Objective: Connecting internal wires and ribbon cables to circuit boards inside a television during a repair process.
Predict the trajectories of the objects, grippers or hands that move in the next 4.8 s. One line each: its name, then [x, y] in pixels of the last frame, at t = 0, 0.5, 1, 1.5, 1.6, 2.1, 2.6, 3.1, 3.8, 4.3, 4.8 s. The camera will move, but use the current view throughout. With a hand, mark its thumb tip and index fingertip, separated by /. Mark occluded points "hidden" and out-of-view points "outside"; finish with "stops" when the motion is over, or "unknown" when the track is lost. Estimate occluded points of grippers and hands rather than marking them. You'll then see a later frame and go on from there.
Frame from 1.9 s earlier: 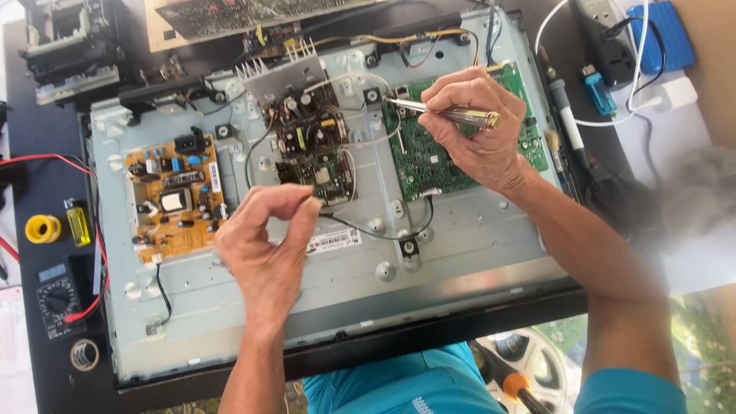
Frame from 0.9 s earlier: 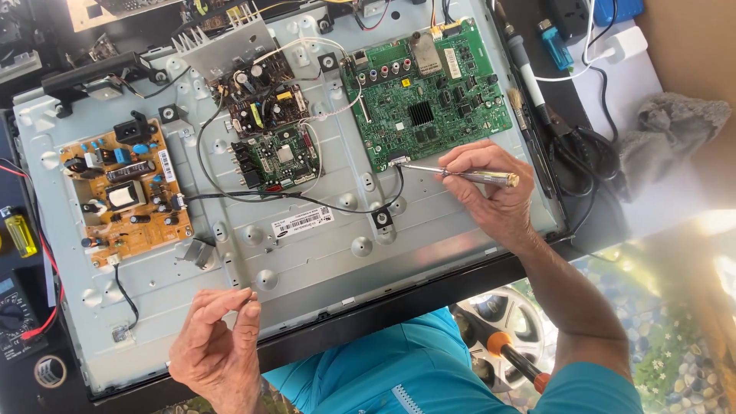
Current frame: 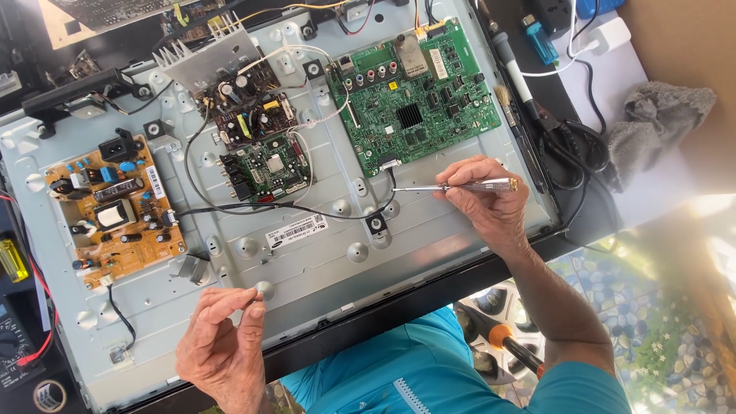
clear-handled tester screwdriver: [455, 187] [464, 189] [456, 201] [466, 189] [463, 201] [468, 189] [378, 201] [350, 181] [323, 78] [324, 82] [329, 92]
small metal screw: [259, 296] [269, 285] [276, 278] [285, 266] [290, 263] [290, 258] [317, 206] hidden hidden hidden hidden
left hand: [260, 299]/[249, 295] [270, 289]/[260, 286] [276, 285]/[266, 277] [284, 275]/[273, 267] [289, 270]/[280, 263] [291, 262]/[281, 258] [321, 218]/[314, 209] [303, 189]/[306, 183] [295, 97]/[304, 94] [299, 96]/[303, 95] [301, 76]/[307, 83]
right hand: [447, 192]/[452, 182] [455, 191]/[462, 181] [446, 204]/[450, 196] [459, 191]/[463, 182] [457, 202]/[461, 195] [461, 192]/[469, 184] [341, 193]/[327, 190] [304, 188]/[287, 170] [327, 72]/[313, 73] [328, 78]/[322, 72] [312, 60]/[304, 72]

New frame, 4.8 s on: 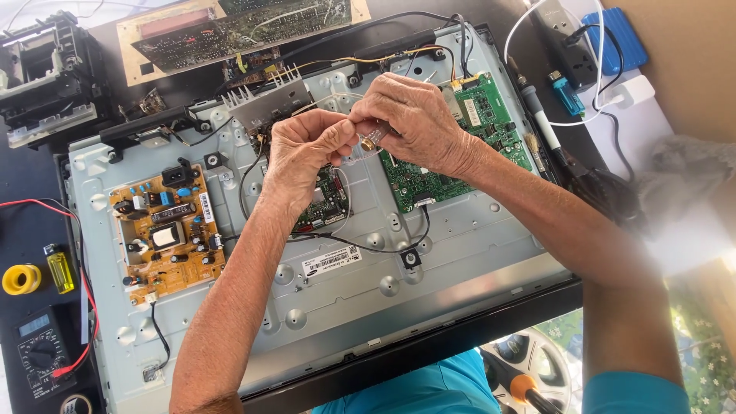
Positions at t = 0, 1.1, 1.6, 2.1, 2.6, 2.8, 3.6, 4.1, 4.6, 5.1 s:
clear-handled tester screwdriver: [375, 137] [392, 118] [422, 113] [416, 126] [421, 129] [421, 129] [417, 135] [419, 132] [419, 124] [416, 124]
left hand: [352, 122]/[355, 128] [354, 129]/[356, 128] [354, 137]/[349, 130] [353, 139]/[356, 130] [357, 138]/[359, 130] [359, 138]/[361, 130] [360, 136]/[361, 130] [364, 132]/[365, 127] [361, 133]/[365, 123] [358, 136]/[362, 125]
right hand: [362, 109]/[355, 119] [378, 108]/[366, 112] [409, 126]/[404, 107] [412, 133]/[407, 117] [415, 138]/[410, 121] [415, 139]/[410, 121] [404, 142]/[406, 130] [407, 133]/[410, 126] [414, 123]/[418, 117] [412, 123]/[414, 118]

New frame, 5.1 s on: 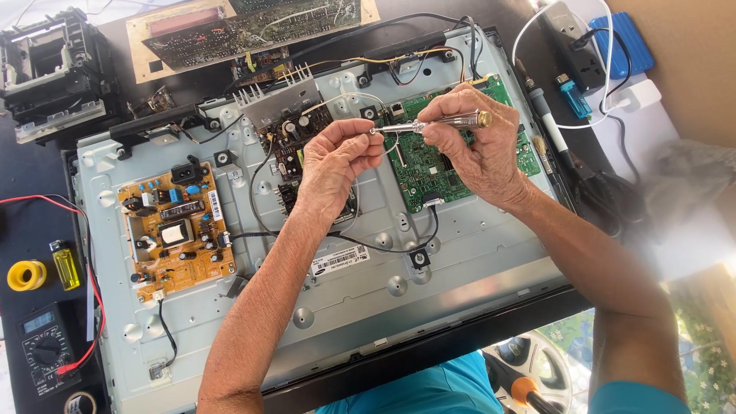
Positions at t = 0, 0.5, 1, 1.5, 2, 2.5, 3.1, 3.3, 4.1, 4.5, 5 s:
clear-handled tester screwdriver: [429, 124] [425, 130] [418, 140] [456, 125] [386, 91] [395, 66] [391, 98] [388, 101] [386, 137] [397, 128] [421, 160]
small metal screw: [373, 131] [372, 133] [370, 134] hidden hidden hidden hidden hidden hidden [358, 148] [358, 154]
left hand: [368, 136]/[372, 125] [368, 136]/[369, 128] [365, 127]/[363, 126] [351, 122]/[352, 115] [355, 92]/[359, 85] [370, 106]/[376, 91] [366, 126]/[371, 127] [359, 135]/[368, 136] [365, 140]/[364, 136] [352, 148]/[359, 138] [351, 155]/[358, 145]
right hand: [426, 123]/[427, 119] [419, 129]/[420, 125] [403, 142]/[409, 131] [423, 108]/[424, 121] [357, 95]/[381, 90] [389, 91]/[389, 85] [373, 125]/[382, 130] [374, 126]/[380, 133] [377, 134]/[369, 137] [370, 140]/[375, 128] [413, 177]/[404, 155]

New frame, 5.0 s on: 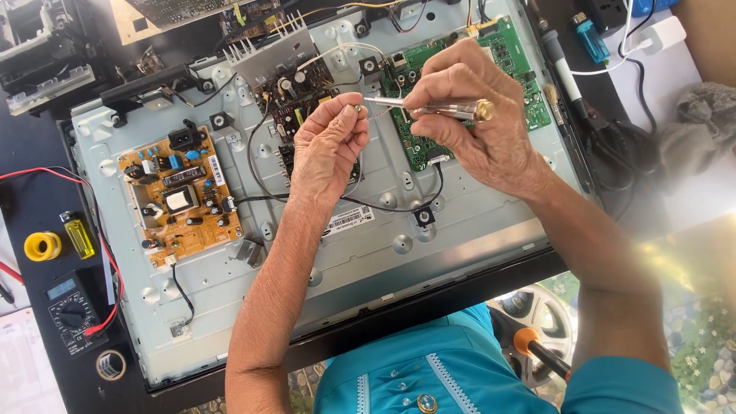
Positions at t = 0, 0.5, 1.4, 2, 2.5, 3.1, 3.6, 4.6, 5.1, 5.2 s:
clear-handled tester screwdriver: [425, 107] [426, 118] [434, 122] [444, 100] [448, 95] [445, 83] [426, 72] stops
small metal screw: [359, 108] [367, 111] [377, 118] [377, 105] [380, 102] [381, 87] [377, 81] stops
left hand: [352, 109]/[359, 99] [361, 113]/[367, 103] [373, 116]/[379, 111] [370, 101]/[382, 93] [373, 103]/[383, 95] [359, 108]/[359, 91] [349, 101]/[359, 98] [347, 109]/[360, 92] stops
right hand: [417, 125]/[407, 102] [416, 131]/[410, 113] [411, 136]/[415, 119] [428, 106]/[429, 95] [433, 98]/[435, 90] [433, 84]/[434, 78] [411, 72]/[414, 68] stops

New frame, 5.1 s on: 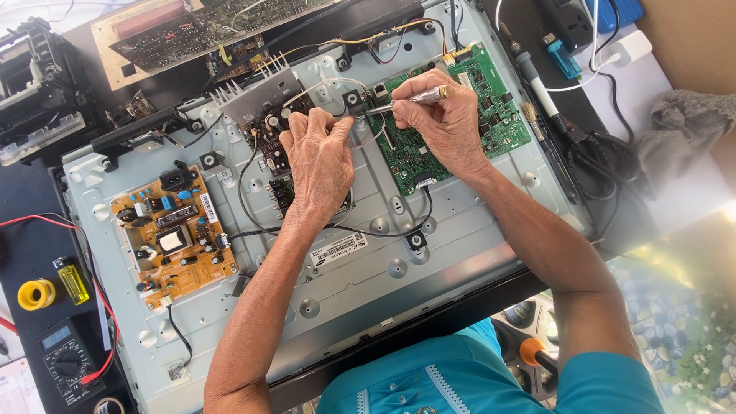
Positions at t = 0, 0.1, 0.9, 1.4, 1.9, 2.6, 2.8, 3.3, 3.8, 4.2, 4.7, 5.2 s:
clear-handled tester screwdriver: [406, 102] [406, 102] [402, 104] [397, 103] [396, 99] [384, 86] [382, 81] [382, 73] [368, 70] stops
left hand: [338, 143]/[350, 119] [338, 142]/[350, 119] [341, 138]/[352, 120] [342, 142]/[351, 123] [343, 139]/[351, 122] [347, 135]/[351, 121] [347, 118]/[347, 98] [372, 100]/[372, 85] [365, 98]/[366, 84] [361, 98]/[365, 82] [373, 85]/[364, 83] [366, 86]/[363, 73]
right hand: [394, 103]/[395, 98] [394, 104]/[394, 99] [388, 105]/[390, 100] [379, 104]/[385, 101] [373, 99]/[383, 98] [354, 98]/[373, 94] [351, 94]/[371, 89] [347, 90]/[372, 88] [359, 70]/[352, 60] [348, 76]/[358, 67] [357, 64]/[348, 62] [352, 66]/[348, 63]

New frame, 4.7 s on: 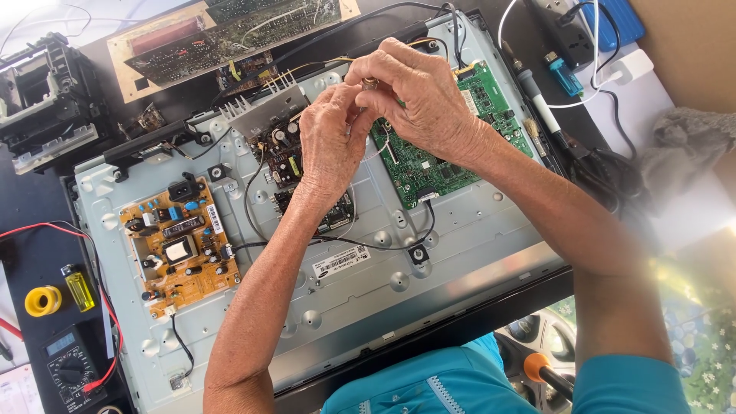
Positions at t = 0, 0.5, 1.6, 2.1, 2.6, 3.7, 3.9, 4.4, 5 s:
clear-handled tester screwdriver: [369, 85] [369, 85] [362, 86] [368, 90] [373, 90] [360, 92] [363, 83] [358, 88] [357, 77]
left hand: [377, 102]/[368, 100] [370, 104]/[368, 90] [364, 103]/[370, 108] [376, 105]/[377, 109] [371, 106]/[373, 112] [371, 102]/[353, 123] [373, 102]/[365, 110] [373, 104]/[344, 124] [377, 105]/[346, 117]
right hand: [361, 83]/[353, 82] [356, 85]/[353, 82] [347, 92]/[328, 81] [338, 93]/[357, 90] [343, 92]/[360, 90] [337, 106]/[342, 91] [345, 89]/[342, 86] [335, 99]/[349, 93] [355, 84]/[344, 77]

